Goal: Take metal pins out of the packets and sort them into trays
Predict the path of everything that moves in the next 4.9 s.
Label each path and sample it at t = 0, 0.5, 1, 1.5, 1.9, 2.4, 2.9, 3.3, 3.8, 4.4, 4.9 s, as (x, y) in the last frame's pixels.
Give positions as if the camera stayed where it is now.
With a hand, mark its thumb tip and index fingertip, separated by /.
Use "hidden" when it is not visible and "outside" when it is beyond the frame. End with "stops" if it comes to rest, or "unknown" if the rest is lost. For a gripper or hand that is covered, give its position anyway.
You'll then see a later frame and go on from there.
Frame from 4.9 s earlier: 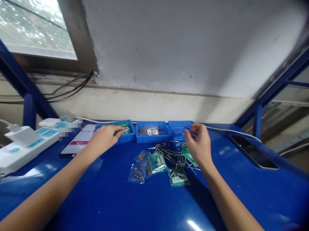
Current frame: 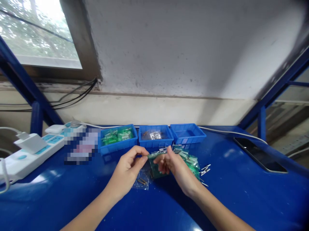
green plastic packet of pins: (156, 162) (153, 155) (158, 154) (152, 154) (124, 133) stops
green plastic packet of pins: (191, 160) (191, 160) (191, 160) (191, 160) (191, 160) (191, 160) (185, 151) (144, 156) (149, 161) (145, 157) (149, 157)
left hand: (147, 157)/(148, 158) (144, 151)/(151, 158) (148, 163)/(155, 163) (147, 153)/(149, 160) (121, 132)/(123, 128) (128, 137)/(128, 129) (161, 180)/(167, 174) (142, 153)/(145, 151) (142, 163)/(146, 165) (141, 153)/(145, 158) (146, 166)/(150, 160)
right hand: (166, 148)/(157, 166) (163, 160)/(159, 159) (161, 159)/(156, 162) (166, 164)/(148, 164) (193, 138)/(185, 137) (188, 147)/(186, 145) (187, 145)/(184, 145) (153, 151)/(148, 152) (156, 151)/(155, 161) (156, 163)/(148, 163) (154, 156)/(151, 158)

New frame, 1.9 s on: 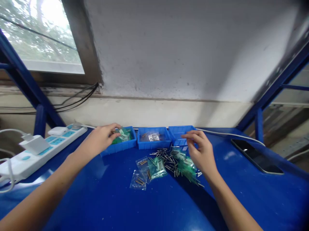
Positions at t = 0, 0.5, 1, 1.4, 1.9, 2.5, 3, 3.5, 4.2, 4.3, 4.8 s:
green plastic packet of pins: (184, 160) (184, 160) (180, 152) (140, 156) (146, 161) (142, 157) (145, 157) (141, 151) (139, 157) (134, 155) (116, 138)
left hand: (120, 134)/(121, 130) (126, 139)/(126, 131) (156, 179)/(162, 174) (139, 154)/(142, 152) (139, 163)/(143, 165) (138, 153)/(142, 159) (142, 166)/(147, 161) (138, 155)/(140, 152) (139, 154)/(141, 158) (134, 150)/(134, 148) (111, 142)/(109, 140)
right hand: (188, 139)/(181, 138) (184, 148)/(183, 146) (182, 146)/(180, 146) (149, 152)/(144, 152) (152, 151)/(151, 161) (152, 163)/(144, 163) (150, 156)/(147, 158) (149, 165)/(142, 161) (147, 171)/(133, 170) (148, 172)/(134, 171) (175, 144)/(173, 141)

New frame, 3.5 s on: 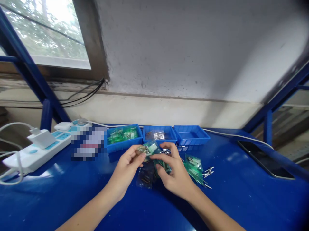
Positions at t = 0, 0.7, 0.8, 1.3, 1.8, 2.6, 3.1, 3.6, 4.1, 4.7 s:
green plastic packet of pins: (150, 150) (149, 155) (144, 153) (123, 135) (126, 134) (126, 134) (126, 134) (126, 134) (126, 134) hidden
green plastic packet of pins: (194, 163) (194, 163) (194, 163) (194, 163) (194, 163) (188, 152) (145, 151) (157, 156) (156, 157) (147, 153)
left hand: (147, 152)/(148, 150) (148, 152)/(150, 156) (144, 148)/(143, 146) (118, 139)/(117, 137) (120, 139)/(120, 136) (150, 161)/(151, 166) (144, 154)/(147, 153) (143, 153)/(150, 157) (147, 162)/(153, 164) (145, 153)/(147, 152)
right hand: (159, 164)/(151, 159) (156, 170)/(142, 167) (157, 171)/(143, 169) (184, 143)/(181, 140) (192, 157)/(186, 147) (182, 150)/(182, 148) (155, 158)/(151, 159) (162, 157)/(158, 156) (159, 157)/(156, 164) (161, 167)/(148, 161)

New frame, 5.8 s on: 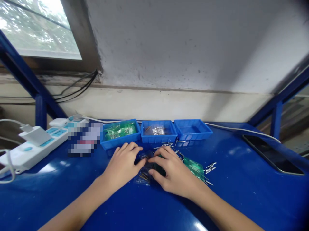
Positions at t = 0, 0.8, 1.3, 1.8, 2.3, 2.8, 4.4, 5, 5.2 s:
clear packet of brass pins: (144, 158) (153, 153) (148, 155) (162, 139) (152, 131) (152, 131) (152, 131) hidden hidden
clear packet of brass pins: (143, 178) (143, 178) (143, 178) (143, 178) (146, 172) (146, 165) (284, 102) (149, 128) (149, 128)
clear packet of brass pins: (149, 170) (149, 170) (149, 170) (149, 170) (149, 170) (149, 170) (149, 170) (149, 170) (143, 162)
left hand: (140, 156)/(141, 150) (144, 162)/(146, 162) (141, 155)/(142, 158) (142, 166)/(149, 161) (140, 166)/(140, 169) (136, 167)/(145, 172) (150, 172)/(147, 160) (130, 161)/(138, 157) (135, 161)/(139, 155)
right hand: (151, 170)/(148, 162) (156, 155)/(157, 146) (162, 162)/(151, 161) (169, 148)/(169, 148) (164, 145)/(162, 140) (148, 161)/(148, 158) (171, 150)/(173, 149) (140, 171)/(144, 155) (142, 169)/(144, 162)

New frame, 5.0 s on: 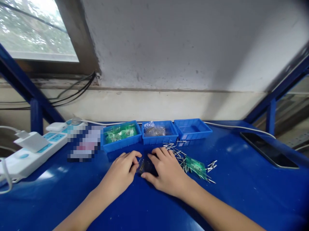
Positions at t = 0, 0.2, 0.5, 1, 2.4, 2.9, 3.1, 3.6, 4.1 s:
green plastic packet of pins: (163, 167) (163, 167) (163, 167) (163, 167) (163, 167) (166, 166) (168, 165) (170, 169) (164, 178)
green plastic packet of pins: (196, 167) (196, 167) (196, 167) (196, 167) (196, 167) (186, 166) (187, 170) (190, 166) (174, 166)
clear packet of brass pins: (144, 166) (146, 164) (147, 163) (149, 161) (159, 131) hidden hidden hidden hidden
pile of loose metal pins: (179, 157) (179, 157) (179, 157) (179, 157) (179, 157) (172, 157) (175, 160) (178, 164) (173, 168)
left hand: (133, 164)/(141, 159) (139, 163)/(142, 157) (140, 155)/(143, 165) (144, 162)/(143, 165) (169, 183)/(169, 163) (177, 164)/(171, 149) (179, 169)/(174, 154) (183, 164)/(179, 149) (171, 154)/(170, 155)
right hand: (144, 173)/(147, 157) (146, 170)/(147, 164) (155, 158)/(150, 160) (152, 157)/(151, 166) (187, 127)/(186, 123) (178, 147)/(174, 139) (178, 149)/(173, 147) (191, 181)/(184, 149) (166, 175)/(164, 146)

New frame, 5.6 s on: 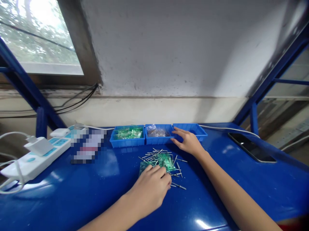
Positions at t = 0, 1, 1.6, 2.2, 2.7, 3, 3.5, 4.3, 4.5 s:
single metal pin: hidden (152, 151) (152, 152) (178, 130) hidden hidden hidden hidden hidden
single metal pin: hidden hidden hidden hidden (152, 156) (153, 154) (163, 142) hidden hidden
left hand: (169, 186)/(170, 187) (148, 151)/(151, 150) (147, 150)/(147, 159) (140, 156)/(139, 161) (147, 155)/(146, 163) (148, 156)/(149, 158) (147, 153)/(148, 156) (147, 154)/(148, 158) (148, 154)/(149, 154)
right hand: (173, 139)/(171, 132) (156, 155)/(155, 156) (157, 154)/(157, 155) (177, 133)/(178, 128) (157, 157)/(154, 155) (158, 152)/(157, 155) (169, 141)/(168, 143) (155, 155)/(154, 156) (156, 153)/(155, 155)

